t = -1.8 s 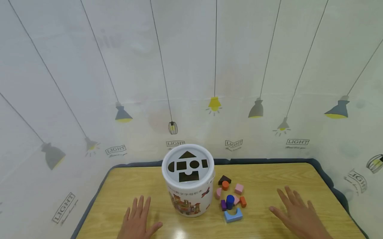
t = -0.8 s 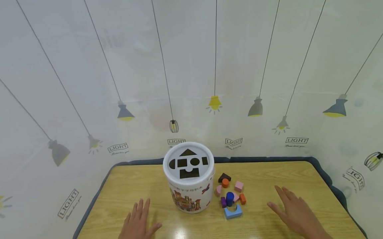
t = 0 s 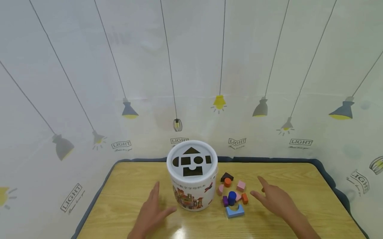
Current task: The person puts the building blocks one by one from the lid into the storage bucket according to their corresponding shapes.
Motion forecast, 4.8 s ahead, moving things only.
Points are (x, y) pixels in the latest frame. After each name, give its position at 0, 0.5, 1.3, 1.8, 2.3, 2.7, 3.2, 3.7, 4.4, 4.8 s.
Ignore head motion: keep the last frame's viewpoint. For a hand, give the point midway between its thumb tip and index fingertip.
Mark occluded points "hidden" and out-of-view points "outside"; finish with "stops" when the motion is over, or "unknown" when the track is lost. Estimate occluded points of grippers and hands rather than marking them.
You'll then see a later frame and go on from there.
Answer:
dark blue cylinder block: (232, 198) (232, 198) (232, 197) (231, 195) (229, 185) (227, 175) (221, 165) (211, 159) (201, 156) (198, 160)
left hand: (168, 190) (175, 185) (184, 182) stops
right hand: (251, 182) (241, 187) (229, 193) (228, 190) (225, 180) (224, 169) (218, 161) (209, 155) (199, 151) (198, 149)

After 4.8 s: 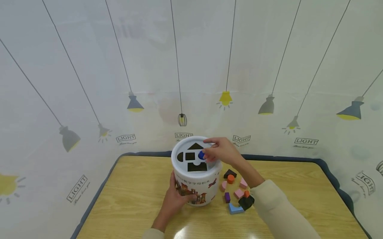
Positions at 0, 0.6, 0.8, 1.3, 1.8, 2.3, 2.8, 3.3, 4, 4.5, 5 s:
light blue arch block: (236, 209) (236, 209) (236, 209) (236, 209) (236, 209) (236, 209) (236, 209) (236, 209) (237, 208) (236, 206) (235, 196)
right hand: (203, 145) (212, 146) (218, 147) (229, 155) (231, 169) (231, 180) (232, 190) (234, 199) (235, 205) (236, 203) (235, 193)

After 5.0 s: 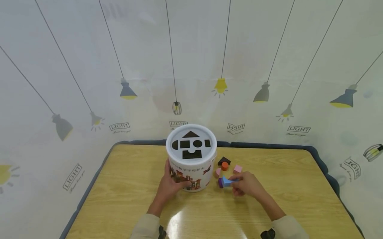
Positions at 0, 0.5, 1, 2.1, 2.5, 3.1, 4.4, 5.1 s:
light blue arch block: (228, 182) (228, 170) (226, 163) (224, 149) (217, 147) (201, 146) hidden hidden
right hand: (228, 179) (228, 169) (226, 162) (225, 149) (219, 146) (204, 146) (192, 150) (199, 150)

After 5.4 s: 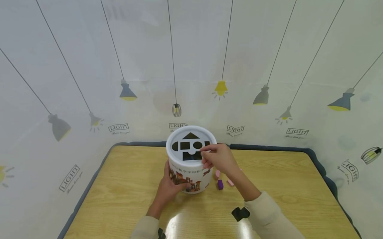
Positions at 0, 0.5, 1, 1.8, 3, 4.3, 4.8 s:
right hand: (201, 151) (206, 150) (207, 150) (217, 148) (227, 156) (236, 166) (236, 167)

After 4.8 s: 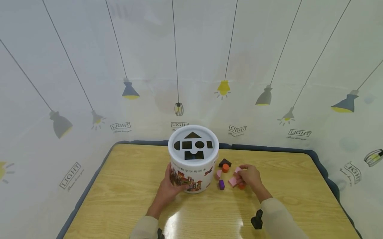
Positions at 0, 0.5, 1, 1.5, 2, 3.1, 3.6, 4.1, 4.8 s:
pink cube block: (238, 171) (237, 172) (237, 169) (236, 159) (231, 149) (221, 141) (212, 141) (201, 141) (192, 142)
right hand: (237, 167) (236, 168) (237, 166) (234, 156) (227, 147) (218, 140) (210, 140) (200, 140) (190, 142)

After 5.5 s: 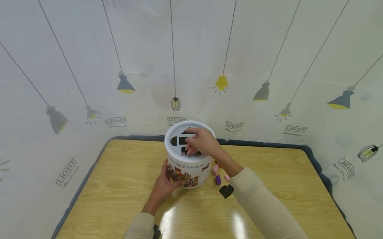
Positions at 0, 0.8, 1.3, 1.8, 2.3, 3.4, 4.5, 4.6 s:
right hand: (187, 134) (207, 134) (219, 136) (228, 143) (234, 152) (236, 167) (233, 172) (233, 172)

